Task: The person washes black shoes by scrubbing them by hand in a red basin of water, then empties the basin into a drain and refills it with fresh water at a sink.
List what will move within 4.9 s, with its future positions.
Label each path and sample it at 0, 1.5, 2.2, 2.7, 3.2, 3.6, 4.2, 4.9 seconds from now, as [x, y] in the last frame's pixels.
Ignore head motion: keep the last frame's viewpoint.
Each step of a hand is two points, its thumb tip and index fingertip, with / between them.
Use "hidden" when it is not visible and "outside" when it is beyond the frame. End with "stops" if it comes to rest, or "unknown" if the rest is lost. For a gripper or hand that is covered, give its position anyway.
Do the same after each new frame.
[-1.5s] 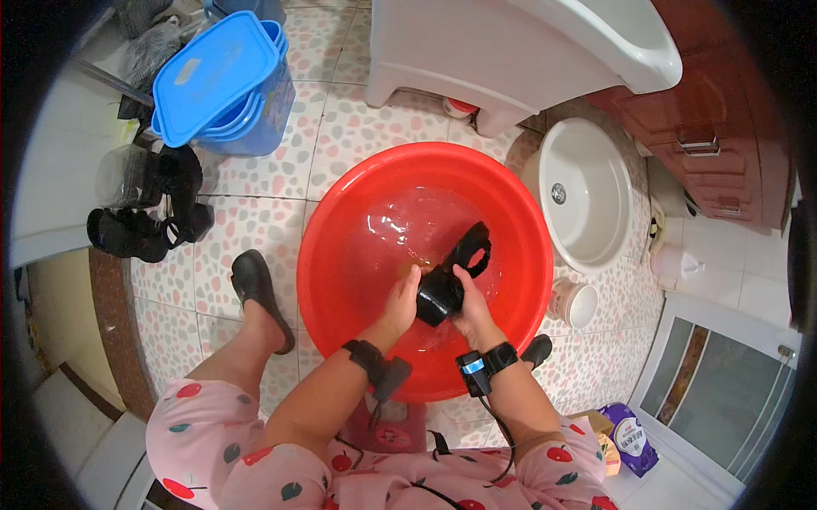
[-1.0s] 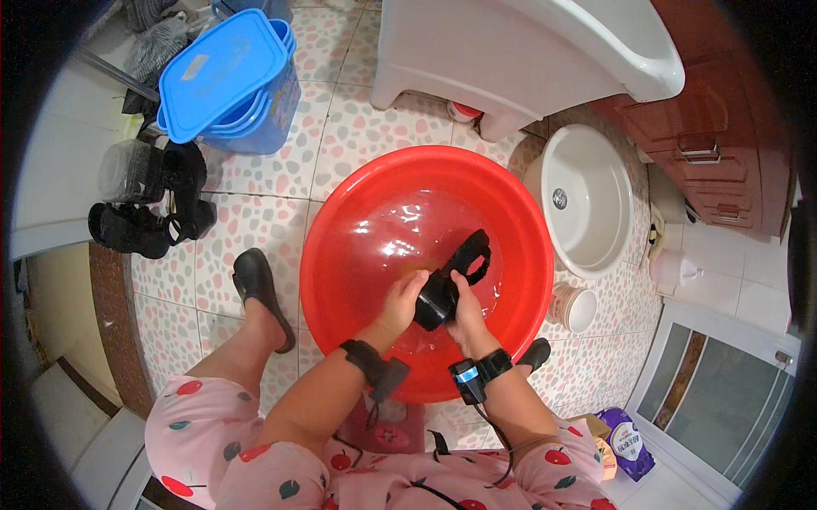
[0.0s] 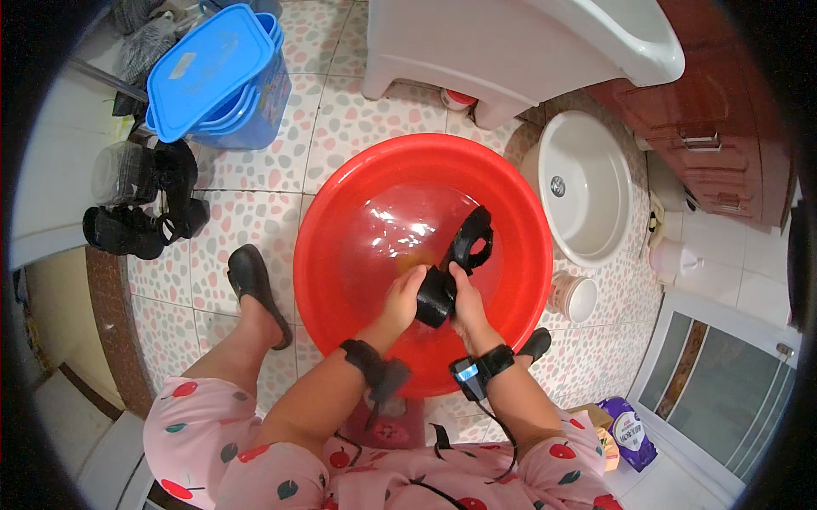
black strappy platform sandal: [451, 269] [441, 278] [472, 327] [467, 315] [468, 324] [472, 310] [470, 296] [482, 304]
left hand: [415, 270]/[431, 275] [429, 292]/[427, 300] [493, 364]/[469, 321] [486, 352]/[485, 331] [499, 360]/[478, 331] [502, 335]/[484, 317] [494, 319]/[475, 302] [511, 330]/[497, 320]
right hand: [455, 266]/[440, 272] [434, 277]/[422, 286] [496, 303]/[457, 313] [508, 306]/[465, 306] [517, 325]/[480, 316] [520, 316]/[480, 307] [508, 298]/[477, 292] [530, 306]/[494, 304]

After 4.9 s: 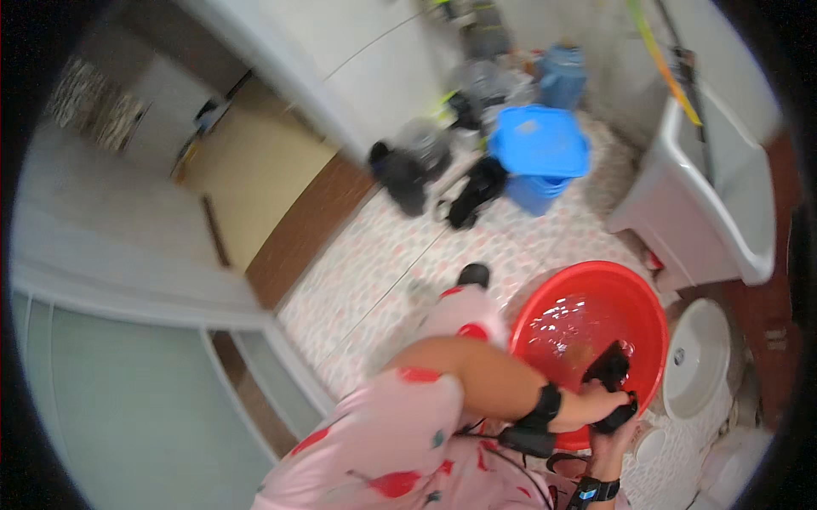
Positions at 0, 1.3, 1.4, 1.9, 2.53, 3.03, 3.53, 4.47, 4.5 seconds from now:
black strappy platform sandal: [611, 380] [601, 385] [595, 390] [597, 386] [599, 379] [601, 377] [598, 384] [591, 389] [590, 388]
left hand: [623, 398]/[612, 397] [608, 396]/[603, 402] [599, 397]/[594, 405] [608, 396]/[601, 400] [613, 393]/[593, 380] [614, 392]/[596, 382] [610, 396]/[589, 383] [602, 397]/[593, 390] [602, 396]/[593, 390]
right hand: [634, 397]/[616, 386] [620, 398]/[605, 387] [613, 401]/[600, 390] [614, 399]/[601, 389] [621, 393]/[598, 380] [622, 391]/[599, 379] [618, 396]/[597, 384] [609, 398]/[594, 386] [609, 398]/[594, 386]

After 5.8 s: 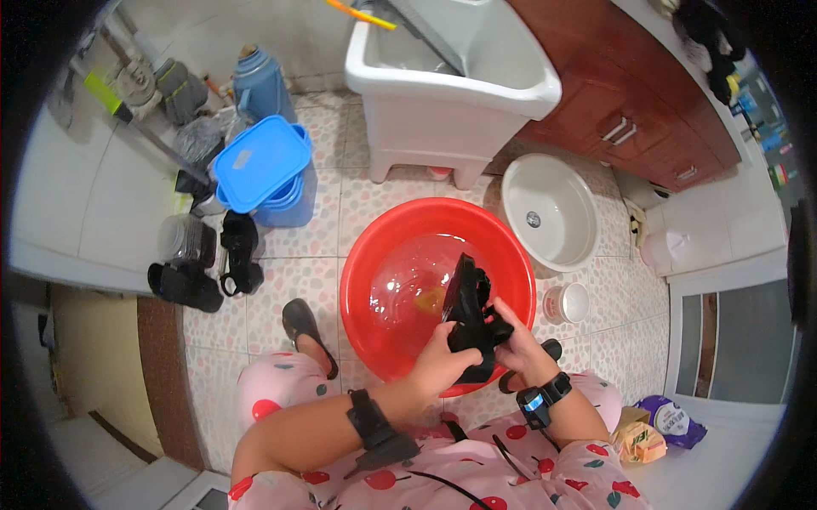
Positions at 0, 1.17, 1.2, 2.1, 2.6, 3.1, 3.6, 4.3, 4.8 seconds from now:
black strappy platform sandal: [472, 319] [456, 292] [456, 292] [472, 302] [461, 315] [452, 312] [350, 263] [297, 258] [298, 254]
left hand: [479, 355]/[463, 328] [422, 283]/[428, 274] [421, 281]/[427, 272] [441, 296]/[446, 280] [462, 307]/[432, 275] [454, 299]/[440, 283] [332, 246]/[311, 231] [279, 246]/[275, 236] [279, 233]/[270, 222]
right hand: [498, 299]/[473, 306] [478, 325]/[498, 288] [483, 322]/[496, 289] [486, 307]/[505, 296] [465, 317]/[479, 299] [460, 330]/[472, 289] [482, 328]/[497, 290] [475, 342]/[481, 317] [473, 345]/[476, 324]

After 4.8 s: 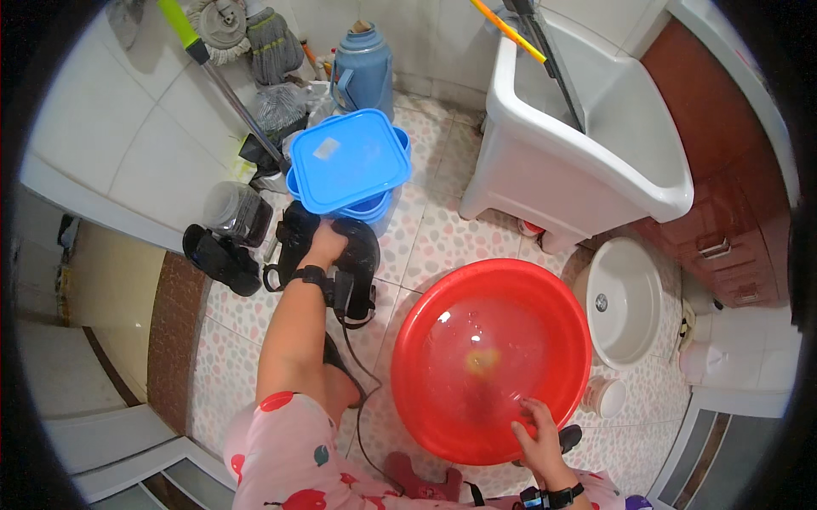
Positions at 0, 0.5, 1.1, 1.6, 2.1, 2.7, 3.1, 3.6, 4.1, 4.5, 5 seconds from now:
black strappy platform sandal: [356, 268] [338, 263] [358, 267] stops
left hand: [343, 239]/[335, 223] [324, 240]/[319, 226] [391, 334]/[394, 328] [413, 361]/[419, 340] [455, 357]/[440, 368] [443, 367]/[442, 343] [420, 315]/[425, 310] [466, 323]/[469, 315] [480, 353]/[483, 350] [420, 390]/[415, 388] [374, 335]/[380, 339]
right hand: [515, 427]/[524, 406] [503, 430]/[513, 412] [476, 411]/[477, 386] [489, 409]/[493, 395] [491, 409]/[489, 399] [506, 415]/[512, 399] [536, 425]/[542, 408] [524, 424]/[533, 400] [483, 438]/[488, 420] [529, 450]/[543, 439] [580, 389]/[569, 392]

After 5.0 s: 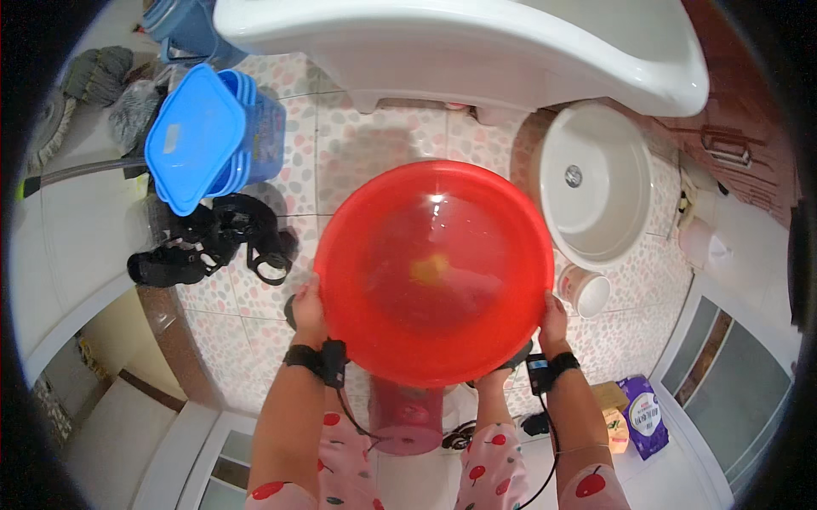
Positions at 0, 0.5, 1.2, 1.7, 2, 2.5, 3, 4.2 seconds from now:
red plastic basin: [434, 272] [438, 306] [451, 361] [400, 408] [325, 408] [266, 308] [267, 270] hidden
left hand: [311, 278]/[321, 276] [309, 292]/[321, 289] [251, 337]/[263, 320] [126, 290]/[142, 260] [75, 205]/[96, 192] [93, 120]/[107, 121] [87, 141]/[110, 123] unknown
right hand: [549, 292]/[540, 291] [556, 322]/[545, 321] [600, 402]/[588, 399] [640, 432]/[643, 422] [643, 436]/[657, 411] [694, 381]/[690, 343] [764, 322]/[731, 287] [734, 197]/[715, 164]

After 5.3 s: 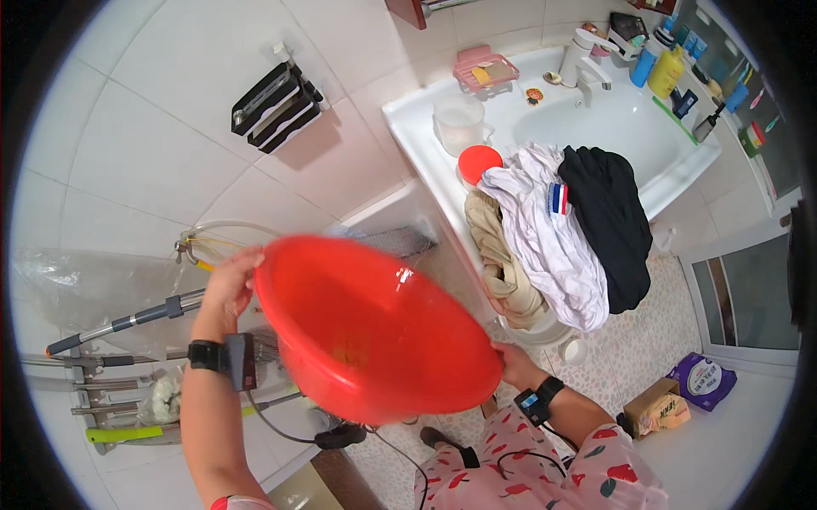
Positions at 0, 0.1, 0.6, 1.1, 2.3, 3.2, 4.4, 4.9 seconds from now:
red plastic basin: [371, 334] [369, 360] [375, 370] [366, 367] [350, 293] [338, 289] [320, 386] [285, 438]
left hand: [257, 257]/[263, 246] [260, 284]/[265, 277] [254, 311]/[257, 303] [235, 378]/[236, 360] [384, 412]/[358, 348] [387, 421]/[359, 349] [276, 451]/[280, 446] [261, 508]/[262, 499]
right hand: [492, 343]/[478, 343] [481, 359]/[468, 359] [486, 354]/[470, 352] [480, 371]/[468, 361] [421, 373]/[411, 369] [414, 368]/[406, 368] [419, 373]/[413, 375] [421, 325]/[432, 305]

